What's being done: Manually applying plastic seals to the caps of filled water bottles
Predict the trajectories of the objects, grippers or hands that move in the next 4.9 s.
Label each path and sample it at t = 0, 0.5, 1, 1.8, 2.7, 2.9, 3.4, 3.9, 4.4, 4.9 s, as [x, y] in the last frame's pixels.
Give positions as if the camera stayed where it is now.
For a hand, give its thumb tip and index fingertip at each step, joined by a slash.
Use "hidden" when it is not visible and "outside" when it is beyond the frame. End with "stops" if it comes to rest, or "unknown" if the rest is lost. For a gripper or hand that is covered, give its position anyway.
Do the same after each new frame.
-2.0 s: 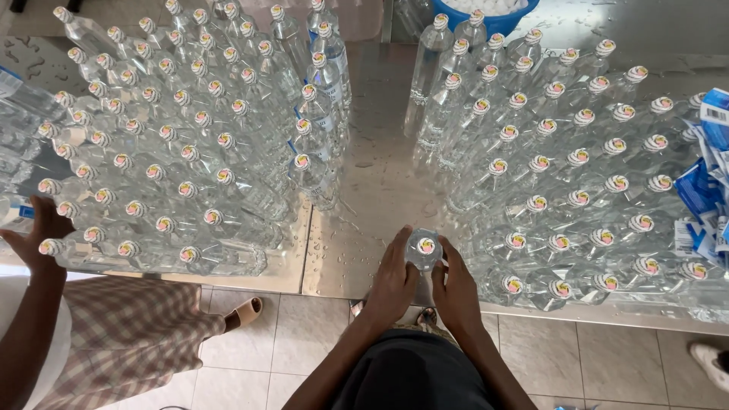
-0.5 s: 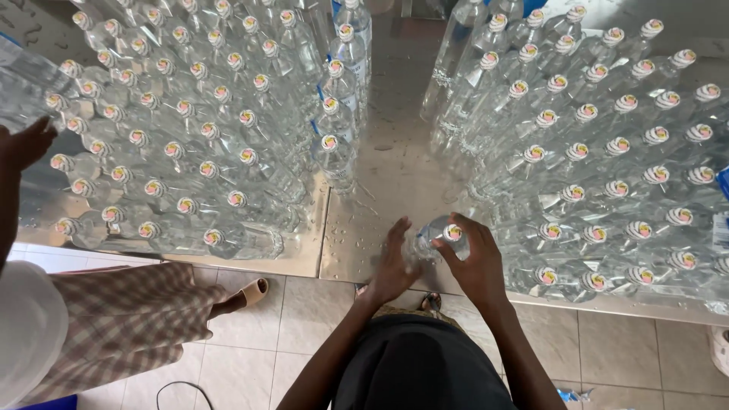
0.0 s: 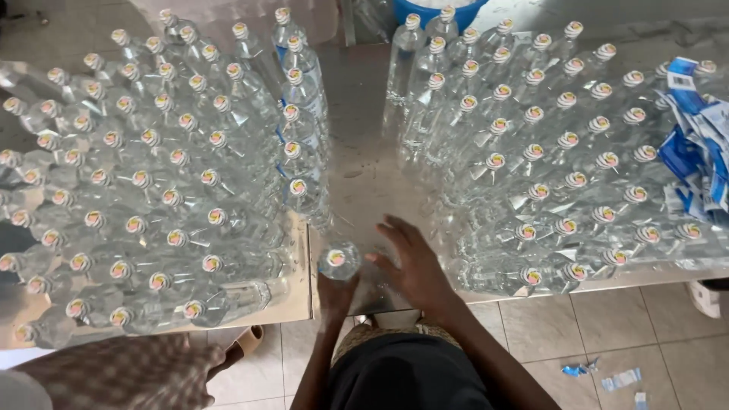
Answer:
clear capped water bottle: [336, 259] [286, 231] stops
clear capped water bottle: [532, 276] [526, 276] [436, 262] [429, 263] stops
blue and white plastic label sleeve: hidden hidden hidden hidden [491, 291] [471, 309] [489, 311] [471, 291] [472, 301] [442, 273]
left hand: [366, 273]/[329, 254] [338, 270]/[300, 259] [437, 292]/[411, 257] [345, 275]/[355, 256] [481, 261]/[490, 250] [465, 245]/[488, 256] [460, 266]/[496, 273] [484, 292]/[461, 276] [461, 286]/[462, 285] [417, 266]/[416, 261]
right hand: [368, 257]/[377, 226] [510, 268]/[524, 269] [440, 275]/[440, 254] outside [501, 286]/[500, 291] [432, 344]/[465, 354] [513, 256]/[520, 292] [505, 258]/[510, 237] [487, 292]/[481, 270] [465, 282]/[461, 273]

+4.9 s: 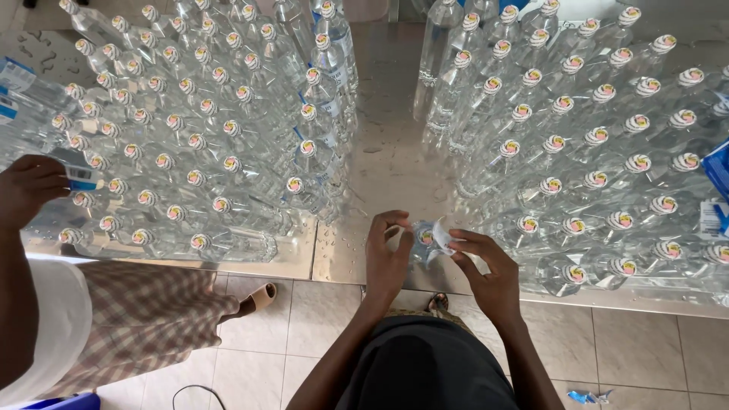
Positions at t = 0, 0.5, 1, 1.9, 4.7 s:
left hand: [408, 230]/[408, 225] [415, 224]/[419, 213] [412, 240]/[415, 215] [412, 258]/[408, 255] [507, 284]/[507, 278]
right hand: [452, 252]/[450, 243] [446, 238]/[448, 219] [444, 250]/[447, 228] [436, 260]/[446, 225] outside

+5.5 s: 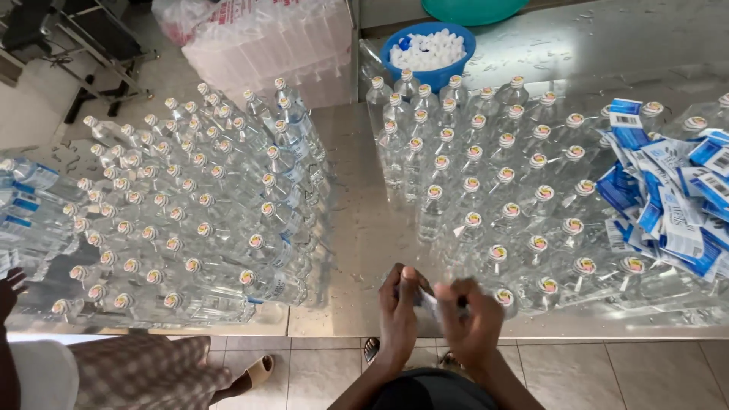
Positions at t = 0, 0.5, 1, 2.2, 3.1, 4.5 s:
clear capped water bottle: [415, 262] [415, 262] [415, 262] [415, 262] [383, 270] [362, 283]
blue and white plastic label sleeve: [428, 297] [396, 302] [385, 304] [392, 275] [386, 272] [359, 292]
left hand: [412, 270]/[430, 291] [378, 279]/[403, 293] [412, 297]/[398, 290] [381, 275]/[392, 265] [379, 287]/[377, 256] [345, 296]/[344, 295]
right hand: [433, 294]/[440, 308] [427, 262]/[440, 298] [414, 285]/[414, 270] [410, 299]/[410, 293] [404, 292]/[417, 272] [366, 318]/[371, 294]

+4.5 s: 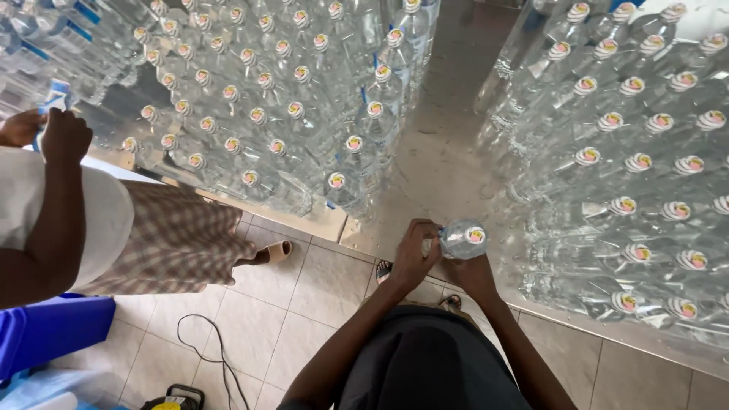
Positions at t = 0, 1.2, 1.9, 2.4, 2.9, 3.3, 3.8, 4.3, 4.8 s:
clear capped water bottle: [473, 236] [318, 223] stops
clear capped water bottle: [588, 156] [588, 156] [512, 224] stops
blue and white plastic label sleeve: [453, 239] [346, 227] stops
blue and white plastic label sleeve: hidden hidden hidden hidden [643, 293] [598, 296] [571, 283] [544, 271] [530, 265]
left hand: [436, 238]/[434, 235] [350, 255]/[323, 247] unknown
right hand: [436, 260]/[447, 239] [525, 197]/[554, 180] [512, 229]/[519, 218] outside [709, 345]/[710, 325] [673, 302]/[646, 269] [525, 293]/[527, 298] [594, 233]/[584, 273] [570, 236]/[555, 241]

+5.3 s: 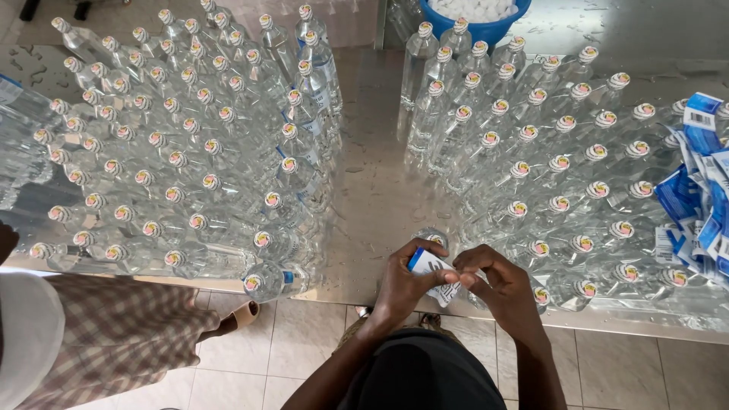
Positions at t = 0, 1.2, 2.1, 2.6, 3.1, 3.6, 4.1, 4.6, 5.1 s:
blue and white plastic label sleeve: [435, 274] [442, 245] [461, 239] [460, 231] [432, 214] [433, 222] [438, 226] stops
left hand: [456, 272]/[442, 259] [429, 234]/[423, 233] [422, 234]/[426, 231] [422, 235]/[435, 208] [414, 240]/[418, 216] [415, 244]/[418, 222] [411, 246]/[421, 220] [419, 252]/[424, 220] [410, 249]/[415, 221]
right hand: [462, 277]/[461, 275] [447, 273]/[453, 268] [450, 255]/[450, 252] [454, 245]/[454, 220] [447, 244]/[446, 223] [449, 249]/[448, 224] [450, 254]/[451, 226] stops

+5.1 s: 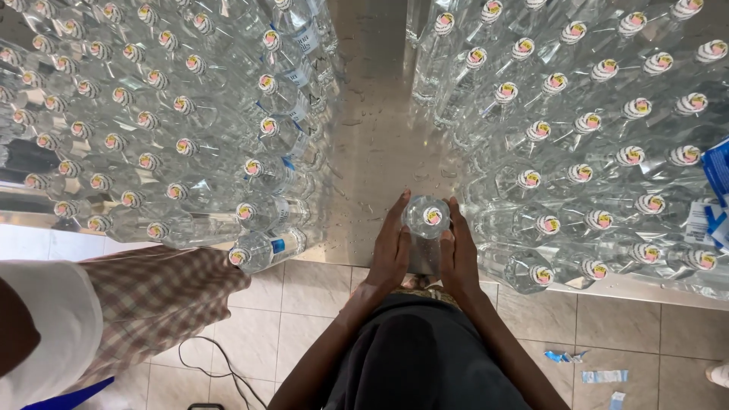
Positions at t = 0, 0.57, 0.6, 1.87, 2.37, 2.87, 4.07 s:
clear capped water bottle: [432, 216] [431, 215] [431, 216] [380, 65] outside outside outside
clear capped water bottle: outside outside outside outside outside outside [425, 179]
blue and white plastic label sleeve: [426, 219] [425, 219] [425, 220] [374, 91] outside outside outside
left hand: [402, 226]/[409, 194] [404, 222]/[406, 218] [403, 222]/[405, 218] [400, 112]/[363, 87] outside [429, 29]/outside [425, 210]/[396, 160]
right hand: [449, 232]/[454, 199] [448, 230]/[453, 199] [448, 230]/[453, 199] [436, 200]/[442, 168] unknown

